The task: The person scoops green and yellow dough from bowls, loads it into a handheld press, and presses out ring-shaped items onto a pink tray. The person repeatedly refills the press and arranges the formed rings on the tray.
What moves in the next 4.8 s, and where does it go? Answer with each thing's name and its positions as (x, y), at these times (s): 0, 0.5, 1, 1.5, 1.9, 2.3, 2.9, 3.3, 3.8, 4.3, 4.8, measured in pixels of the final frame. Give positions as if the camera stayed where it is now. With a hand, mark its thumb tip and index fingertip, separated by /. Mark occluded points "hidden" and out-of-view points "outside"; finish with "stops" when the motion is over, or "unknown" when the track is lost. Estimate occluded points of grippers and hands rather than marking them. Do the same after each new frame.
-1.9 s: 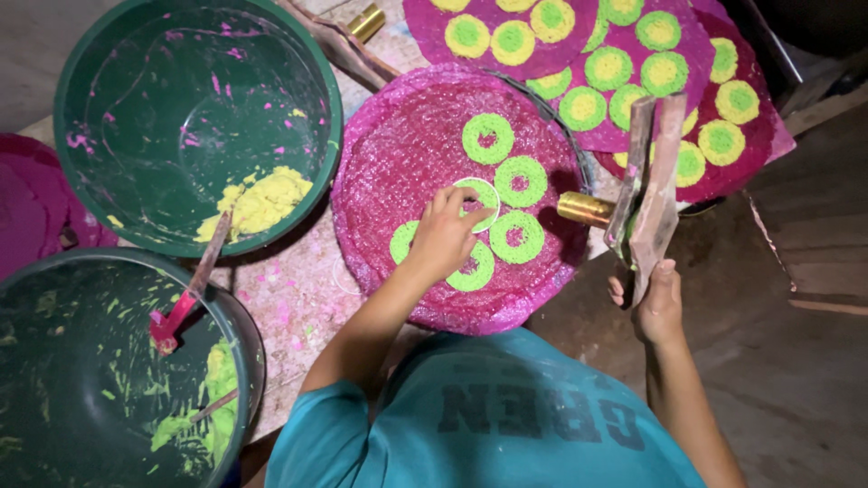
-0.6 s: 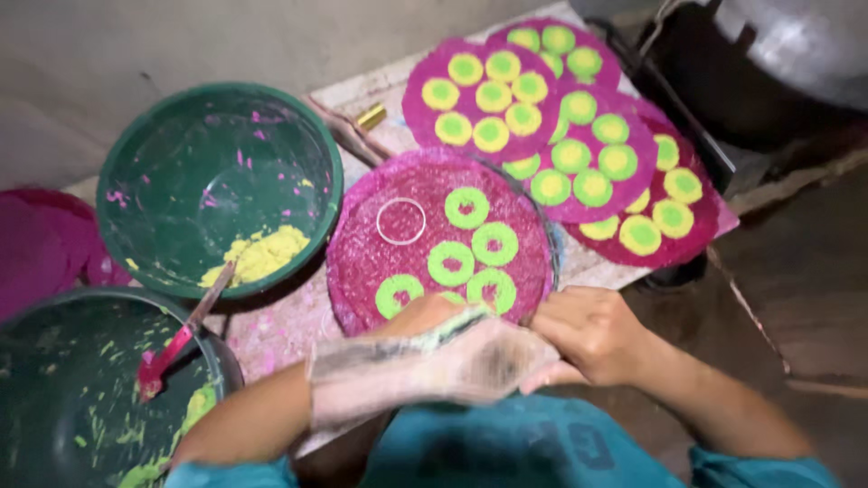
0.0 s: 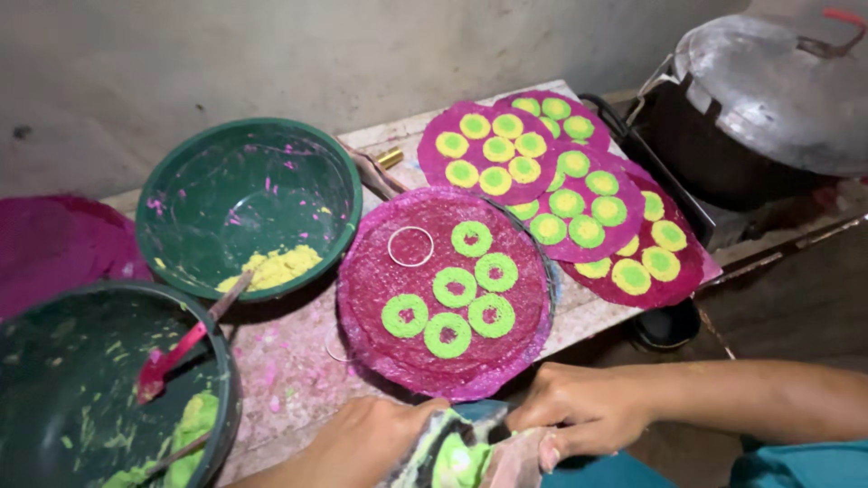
wooden dough press with brass nozzle: (461, 454) (229, 439) (222, 401) (10, 404) (24, 390) outside (133, 372) (151, 324) (105, 316) (93, 328) (90, 358)
dough knife with green smears: (174, 457) hidden hidden hidden (220, 406) (240, 388) (254, 376) (238, 327) (262, 337) (280, 345) (298, 348)
scoop of green dough: hidden hidden hidden hidden (131, 443) (103, 436) (83, 422) (81, 358) (106, 349) (118, 361) (103, 380)
left hand: (415, 443)/(444, 409) outside/(234, 475) (221, 457)/(218, 419) (69, 432)/(41, 413) (73, 430)/(43, 406) outside (87, 366)/(119, 338) (174, 349)/(156, 313) (144, 343)/(90, 288) (144, 346)/(56, 295) (124, 371)/(13, 312)
right hand: (549, 463)/(554, 438) (319, 354)/(304, 352) (170, 444)/(82, 471) (173, 470)/(169, 453) (177, 427)/(198, 415) (175, 422)/(179, 409) (206, 461)/(167, 412) (194, 433)/(139, 397) (199, 442)/(177, 403) (235, 431)/(219, 399) (214, 434)/(213, 404)

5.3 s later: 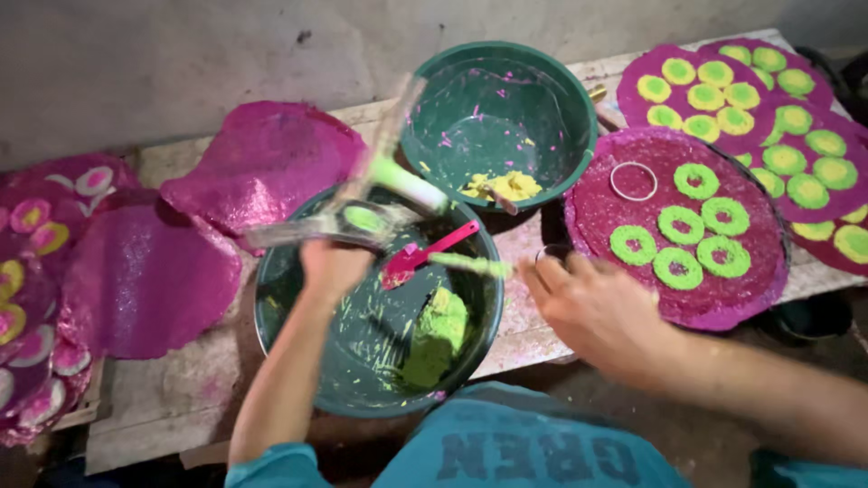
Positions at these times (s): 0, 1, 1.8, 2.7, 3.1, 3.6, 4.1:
wooden dough press with brass nozzle: (366, 206) (708, 276) outside outside outside outside outside
round pink tray: (675, 226) (675, 226) (674, 225) (697, 196) stops
thin white guide ring: (633, 180) (633, 180) (633, 180) (661, 185) (668, 196) (677, 190) (675, 198)
dough knife with green smears: (486, 267) (416, 278) stops
left hand: (375, 220)/(358, 189) (717, 290)/(718, 283) (598, 189)/(578, 183) (667, 215)/(673, 199) (696, 215)/(692, 181) (690, 196)/(671, 174) (584, 146)/(585, 127)
right hand: (555, 301)/(531, 265) (767, 291)/(788, 260) (862, 281)/(851, 245) (864, 257)/(863, 227) (859, 258)/(853, 233) (857, 263)/(855, 237) (848, 268)/(851, 242)

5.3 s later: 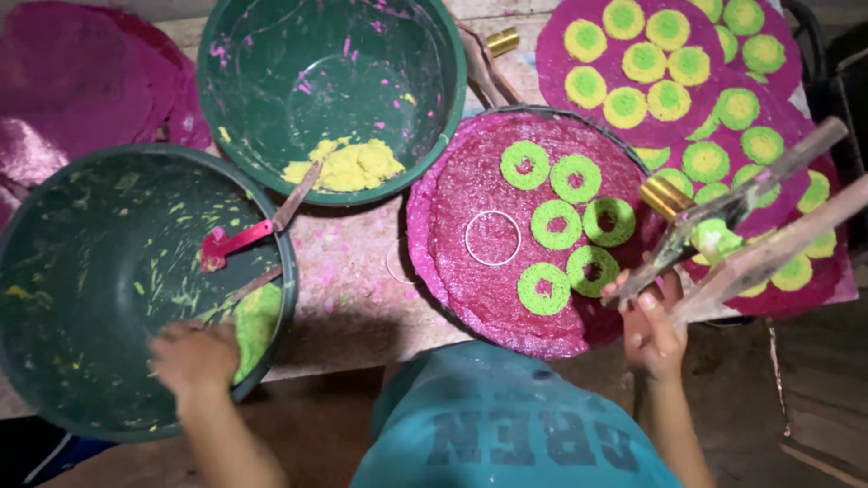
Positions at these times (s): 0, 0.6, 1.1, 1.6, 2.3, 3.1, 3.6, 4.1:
wooden dough press with brass nozzle: (716, 237) (721, 253) (681, 248) (533, 235) (515, 212) (638, 227) (708, 278) (728, 293)
thin white guide ring: (492, 237) (489, 237) (501, 245) (483, 246) (483, 246) (492, 249) (506, 210) (502, 213)
left hand: (228, 316)/(197, 322) (487, 272)/(493, 195) (521, 264)/(522, 184) (418, 151)/(446, 155) (420, 142)/(436, 157) (497, 261)/(491, 192) (506, 248)/(500, 161) (440, 207)/(454, 160)
right hand: (645, 300)/(651, 262) (640, 317)/(655, 276) (661, 330)/(657, 279) (594, 246)/(587, 300) (555, 235)/(562, 250) (696, 268)/(663, 309) (767, 348)/(673, 312) (785, 366)/(701, 319)

